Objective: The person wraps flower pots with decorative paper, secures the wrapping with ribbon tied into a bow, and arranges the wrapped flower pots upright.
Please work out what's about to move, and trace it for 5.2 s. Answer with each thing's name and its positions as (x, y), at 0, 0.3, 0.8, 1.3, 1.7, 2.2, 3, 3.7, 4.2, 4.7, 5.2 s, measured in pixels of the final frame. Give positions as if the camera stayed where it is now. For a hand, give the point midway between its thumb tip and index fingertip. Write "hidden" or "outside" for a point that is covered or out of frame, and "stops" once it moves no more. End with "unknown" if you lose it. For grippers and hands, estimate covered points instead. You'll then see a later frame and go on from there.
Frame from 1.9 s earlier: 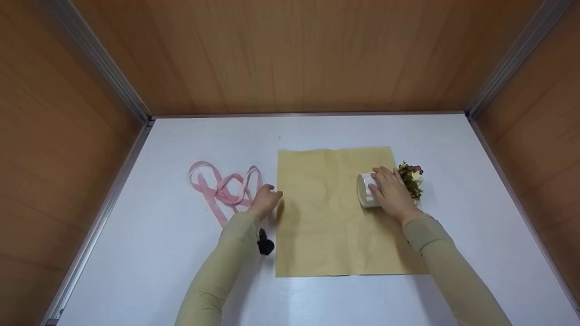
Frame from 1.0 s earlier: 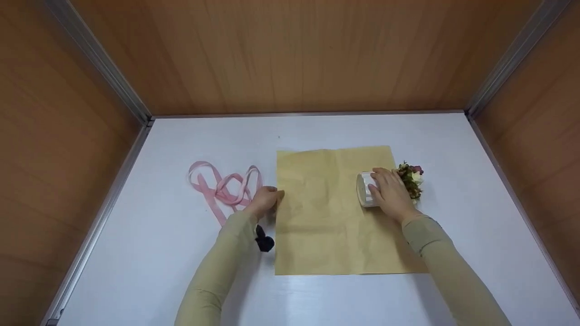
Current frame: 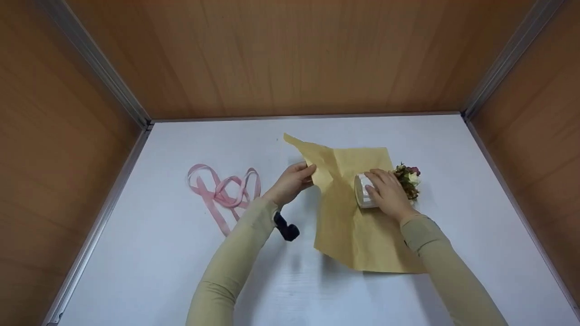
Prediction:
green and tan wrapping paper: (347, 212) (366, 215) (368, 209) (376, 209) (376, 209) (388, 199) (389, 204) (382, 207) (383, 207) (385, 207) (381, 203)
white pot with flowers: (386, 187) (386, 188) (388, 189) (388, 186) (388, 186) hidden hidden (417, 173) stops
left hand: (316, 168) (335, 160) (352, 159) (363, 167) (368, 169) (367, 177) (367, 181) (363, 180) (366, 185) stops
right hand: (362, 180) (364, 177) (389, 160) (395, 157) (397, 154) (397, 153) (395, 163) (377, 188) (377, 189) (380, 169) (384, 195)

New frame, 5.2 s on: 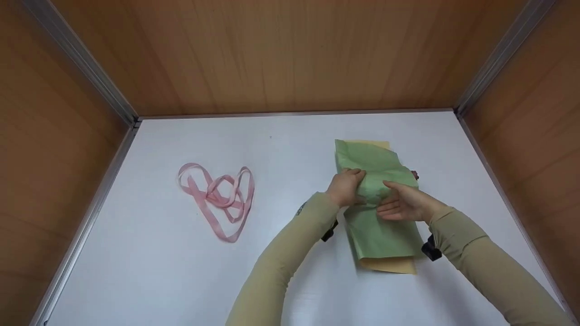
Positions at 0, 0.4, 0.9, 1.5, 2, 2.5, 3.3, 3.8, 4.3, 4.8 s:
green and tan wrapping paper: (376, 201) (376, 200) (375, 193) (373, 186) (359, 184) (347, 191) (347, 188) (352, 190) stops
white pot with flowers: (415, 175) (415, 175) (412, 170) (400, 156) (372, 150) (339, 154) (333, 154) stops
left hand: (362, 186) (362, 186) (362, 187) (359, 188) (345, 191) (334, 205) (326, 215) (323, 209) (287, 191) (289, 201)
right hand: (379, 193) (380, 193) (381, 193) (379, 187) (366, 185) (354, 193) (343, 180) (336, 176) stops

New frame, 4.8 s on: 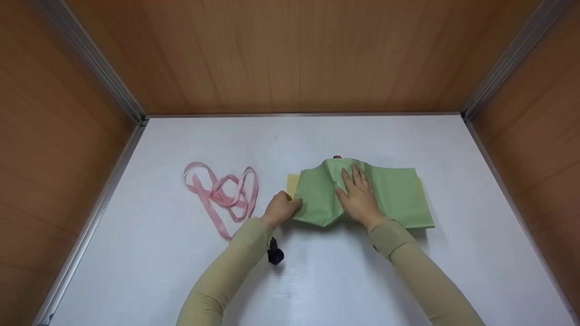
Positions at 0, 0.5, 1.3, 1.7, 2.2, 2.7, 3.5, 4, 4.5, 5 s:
left hand: (293, 202) (286, 207) (297, 193) (300, 194) (300, 194) (305, 194) (331, 182) (340, 179) (345, 178) (358, 188)

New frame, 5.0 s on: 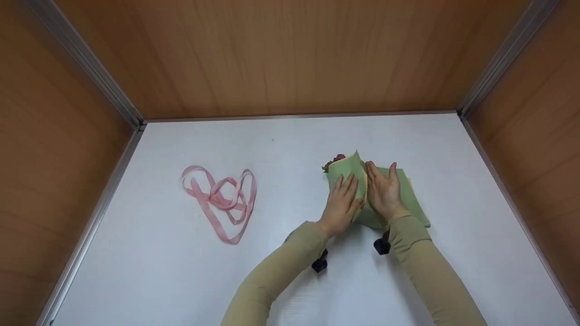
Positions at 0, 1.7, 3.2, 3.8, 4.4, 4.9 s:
green and tan wrapping paper: (361, 193) (375, 194) (374, 193) (376, 192) (366, 187) (362, 191)
left hand: (354, 188) (363, 205) (358, 204) stops
right hand: (376, 163) (425, 183) (401, 199) (397, 185) (373, 180) unknown

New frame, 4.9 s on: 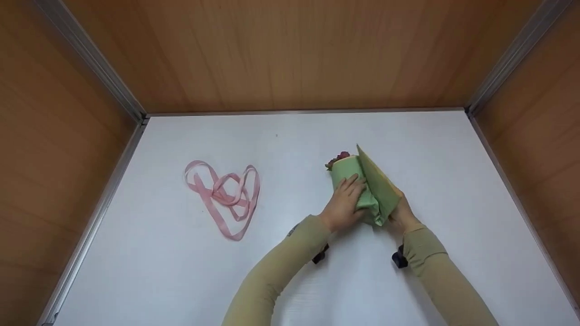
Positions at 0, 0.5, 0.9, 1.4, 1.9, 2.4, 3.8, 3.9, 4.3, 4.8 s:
green and tan wrapping paper: (367, 188) (365, 186) (356, 186) stops
left hand: (363, 198) (362, 200) (350, 184) (349, 174) (350, 186) (351, 197) (348, 203) stops

